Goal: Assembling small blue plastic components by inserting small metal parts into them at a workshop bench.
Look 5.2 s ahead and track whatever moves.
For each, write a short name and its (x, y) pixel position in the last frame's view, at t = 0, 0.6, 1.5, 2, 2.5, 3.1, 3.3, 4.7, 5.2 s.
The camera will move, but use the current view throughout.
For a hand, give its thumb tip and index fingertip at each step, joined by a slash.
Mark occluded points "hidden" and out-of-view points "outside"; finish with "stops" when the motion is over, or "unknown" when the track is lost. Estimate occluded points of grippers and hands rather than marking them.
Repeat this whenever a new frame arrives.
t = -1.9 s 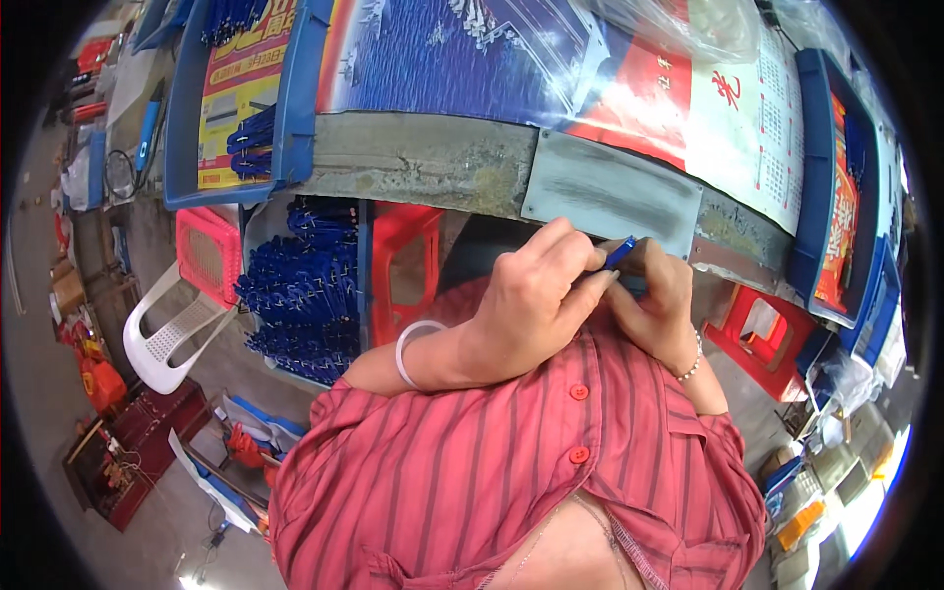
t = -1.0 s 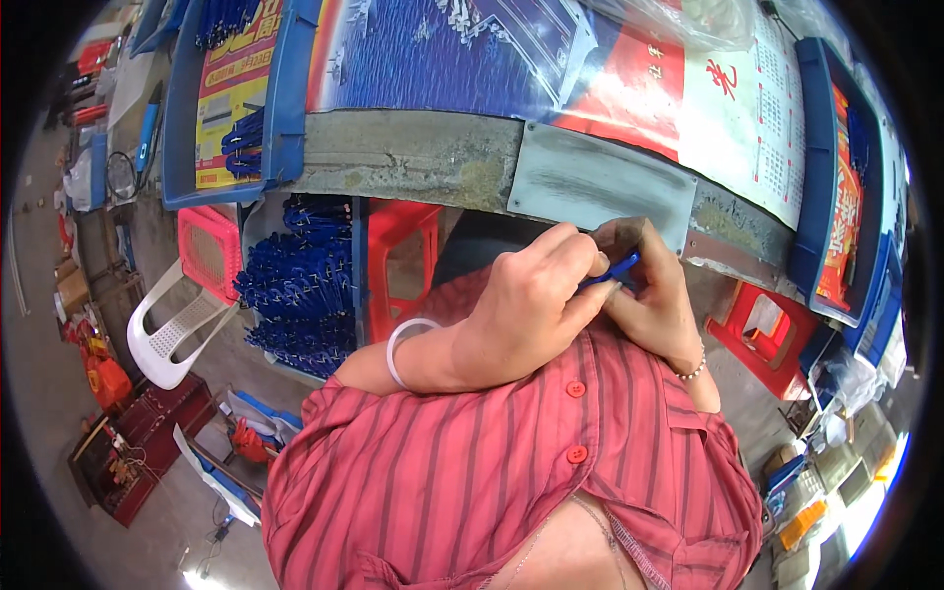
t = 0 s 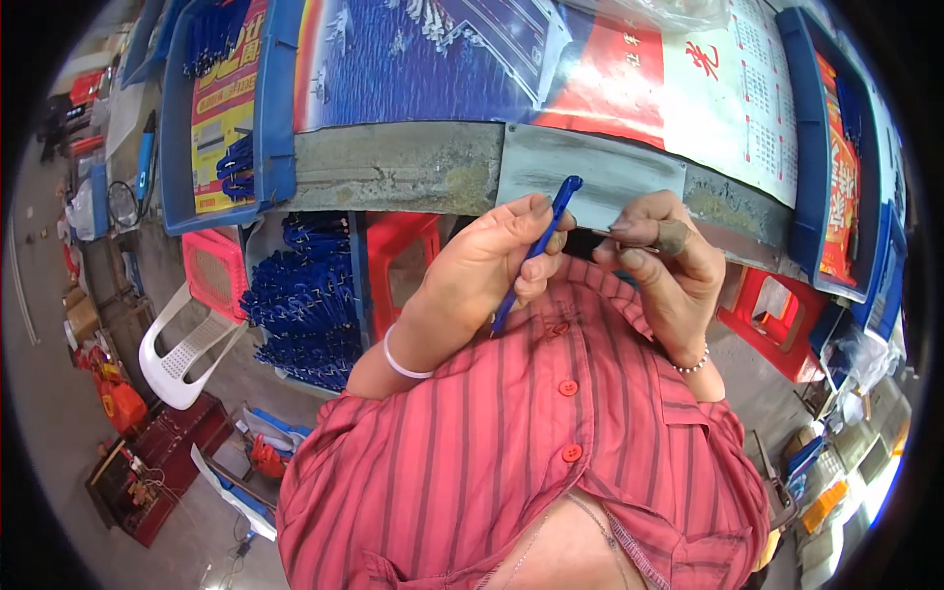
blue plastic compass leg: (535, 252) (540, 257) (611, 251) (608, 248) (622, 252) (629, 255) (629, 258) stops
thin metal threaded rod with thumbwheel: (621, 242) (583, 235) (605, 251) (613, 258) hidden hidden hidden hidden hidden
left hand: (539, 204)/(557, 222) (542, 211)/(548, 227) (597, 265)/(590, 258) (599, 261)/(588, 256) (611, 268)/(604, 257) (618, 275)/(608, 265) (615, 276)/(606, 267) (610, 283)/(602, 270) (618, 283)/(612, 265)
right hand: (615, 252)/(613, 232) (581, 253)/(584, 230) (603, 263)/(618, 254) (599, 266)/(618, 235) (601, 260)/(612, 236) (599, 277)/(615, 254) (593, 268)/(616, 252) (588, 277)/(604, 261) (598, 277)/(602, 264)

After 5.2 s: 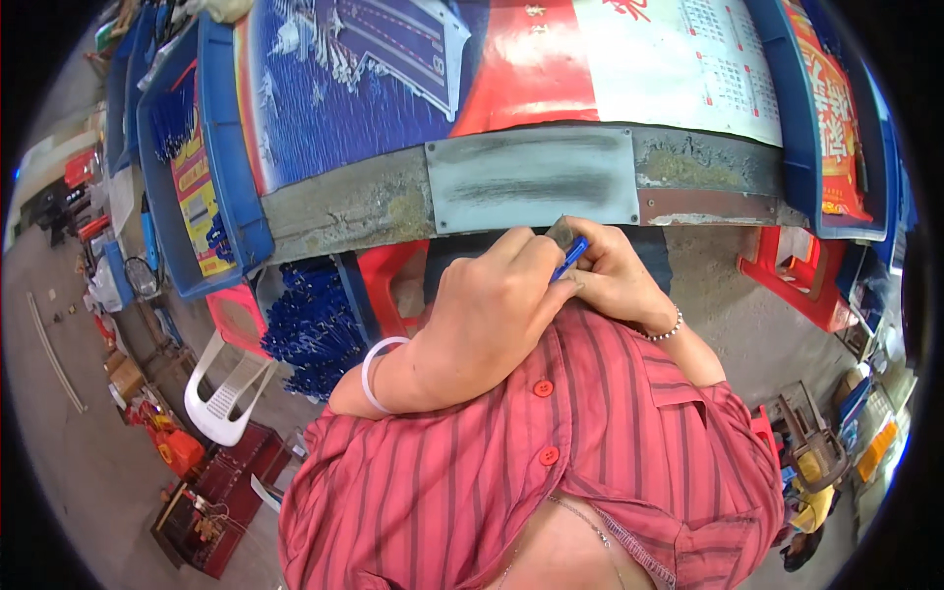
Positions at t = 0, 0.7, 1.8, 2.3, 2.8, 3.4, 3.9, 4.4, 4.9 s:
blue plastic compass leg: (568, 260) (590, 242) (631, 257) (618, 248) (614, 212) (513, 138) (480, 142) (485, 140) (511, 176)
thin metal threaded rod with thumbwheel: hidden hidden hidden hidden hidden (547, 156) (511, 155) (530, 172) (558, 199)
left hand: (561, 282)/(548, 266) (587, 269)/(572, 250) (623, 282)/(610, 271) (612, 274)/(593, 261) (611, 238)/(599, 217) (530, 151)/(519, 145) (502, 147)/(487, 143) (510, 142)/(522, 144) (542, 179)/(545, 179)
right hand: (549, 276)/(551, 262) (558, 262)/(558, 237) (591, 279)/(594, 255) (578, 270)/(578, 250) (585, 236)/(596, 218) (836, 73)/(833, 73) (797, 12)/(801, 15) unknown

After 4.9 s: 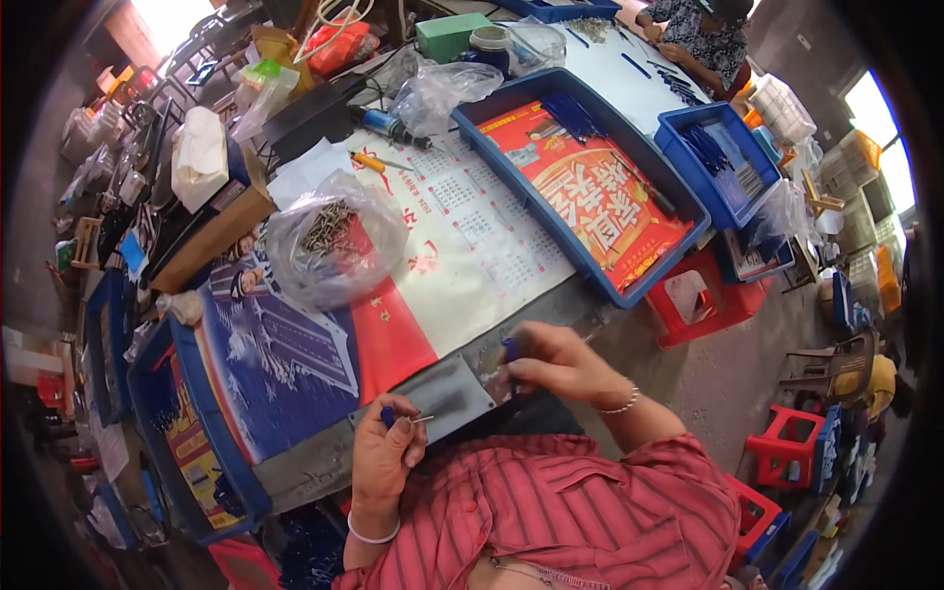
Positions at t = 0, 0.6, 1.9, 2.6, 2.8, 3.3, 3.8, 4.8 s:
blue plastic compass leg: (388, 419) (395, 450) (410, 451) (356, 443) (380, 449) (386, 454) (381, 450) (342, 456)
second blue plastic compass leg: (512, 364) (449, 442) (438, 442) (407, 445) (411, 417) (413, 428) (396, 421) (377, 461)
thin metal threaded rod with thumbwheel: (417, 420) (421, 439) (427, 439) (377, 435) (395, 436) hidden hidden (362, 459)
left hand: (400, 416)/(410, 412) (417, 443)/(419, 430) (430, 448)/(421, 442) (370, 438)/(380, 432) (396, 440)/(384, 433) (404, 444)/(394, 441) (396, 442)/(394, 436) (347, 464)/(360, 454)
right hand: (514, 369)/(506, 357) (444, 403)/(435, 416) (435, 432)/(438, 433) (405, 426)/(382, 403) (404, 425)/(400, 415) (401, 397)/(394, 391) (415, 441)/(402, 444) (386, 487)/(406, 468)

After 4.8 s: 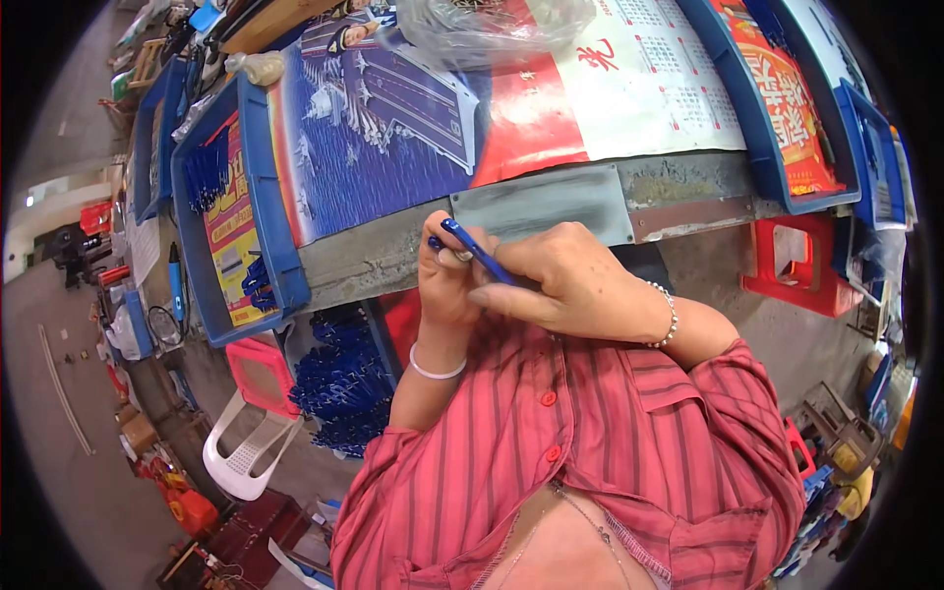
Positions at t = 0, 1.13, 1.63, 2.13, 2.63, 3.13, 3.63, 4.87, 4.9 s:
blue plastic compass leg: (435, 245) (571, 254) (572, 247) (524, 249) (529, 253) (504, 253) (492, 256) hidden hidden
second blue plastic compass leg: (487, 261) (534, 203) (536, 206) (514, 214) hidden hidden hidden hidden hidden
thin metal threaded rod with thumbwheel: (462, 255) (570, 231) (576, 224) (524, 229) (512, 233) (499, 236) (487, 240) hidden hidden
left hand: (443, 255)/(458, 249) (567, 268)/(549, 212) (567, 254)/(561, 234) (512, 263)/(502, 242) (517, 259)/(510, 246) (504, 263)/(495, 250) (499, 260)/(494, 245) (541, 259)/(536, 248) (522, 260)/(516, 250)
right hand: (489, 301)/(521, 281) (557, 192)/(557, 195) (595, 240)/(585, 187) (542, 255)/(525, 204) (548, 258)/(530, 208) (535, 254)/(515, 209) (525, 257)/(502, 215) (570, 249)/(556, 214) (547, 250)/(533, 217)

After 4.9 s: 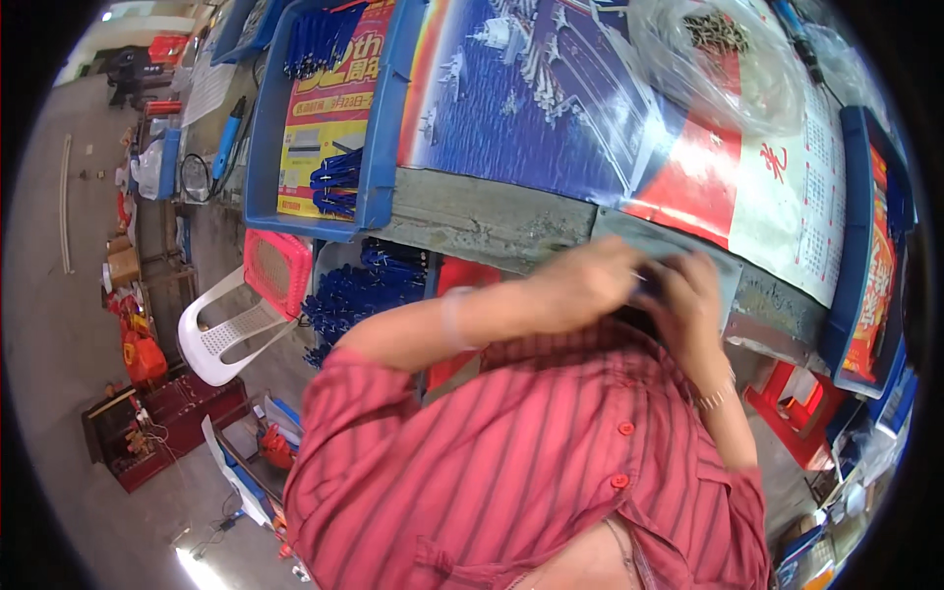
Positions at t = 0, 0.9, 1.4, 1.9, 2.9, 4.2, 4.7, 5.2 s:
blue plastic compass leg: hidden hidden (621, 279) (604, 262) (582, 265) (663, 316) (659, 305) (666, 319)
second blue plastic compass leg: hidden hidden hidden (608, 251) (581, 257) (676, 318) (674, 307) (674, 322)
thin metal threaded rod with thumbwheel: hidden hidden hidden hidden (586, 269) (679, 302) (675, 288) hidden
left hand: (630, 302)/(628, 289) (641, 298)/(640, 291) (611, 283)/(614, 275) (601, 272)/(607, 264) (574, 272)/(572, 269) (658, 343)/(666, 339) (666, 336)/(673, 334) (662, 344)/(667, 340)
right hand: (651, 303)/(659, 268) (664, 307)/(672, 277) (635, 293)/(644, 270) (629, 281)/(636, 263) (612, 278)/(612, 257) (664, 300)/(676, 296) (675, 274)/(676, 290) (665, 302)/(674, 295)

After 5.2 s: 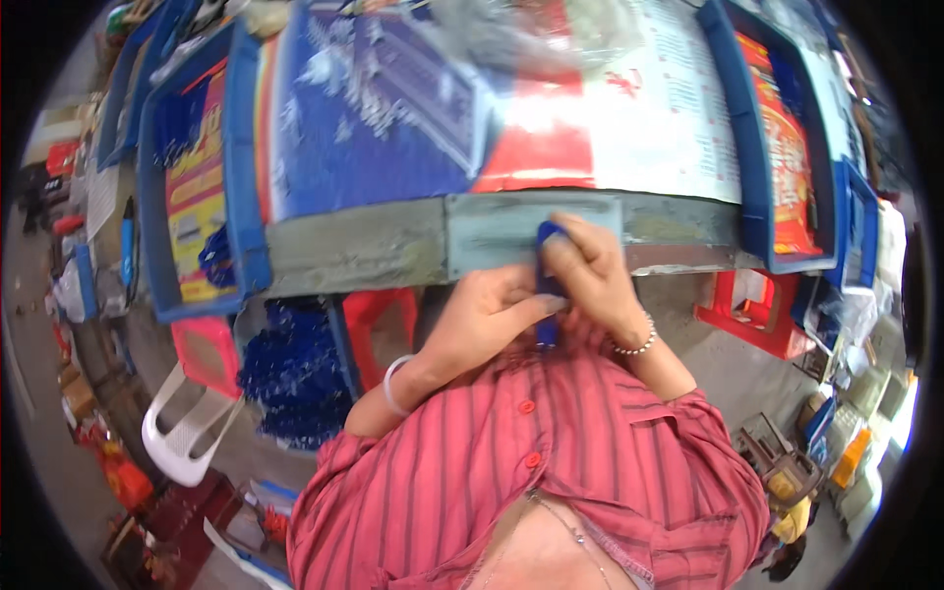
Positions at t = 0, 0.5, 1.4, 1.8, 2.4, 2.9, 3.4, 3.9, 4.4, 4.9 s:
blue plastic compass leg: (543, 280) (550, 273) (560, 269) (547, 263) (519, 310) (514, 226) (525, 257) (526, 263) (549, 273) (550, 261)
second blue plastic compass leg: (553, 280) (561, 273) (578, 263) (566, 258) (533, 294) (533, 231) (547, 258) (543, 270) (546, 257) (550, 247)
thin metal threaded rod with thumbwheel: hidden hidden hidden (557, 243) (549, 276) (524, 230) (539, 230) (545, 246) (564, 261) (559, 253)
left hand: (549, 306)/(555, 300) (552, 297)/(558, 276) (569, 298)/(574, 285) (560, 297)/(556, 291) (529, 276)/(537, 265) (512, 236)/(505, 227) (532, 250)/(537, 220) (531, 259)/(536, 248) (542, 265)/(537, 244) (534, 260)/(539, 241)
right hand: (533, 265)/(543, 254) (537, 253)/(545, 237) (554, 248)/(569, 251) (553, 265)/(554, 246) (556, 284)/(553, 262) (509, 275)/(545, 174) (531, 272)/(528, 257) (553, 259)/(554, 230) (577, 246)/(576, 246) (573, 271)/(562, 237)

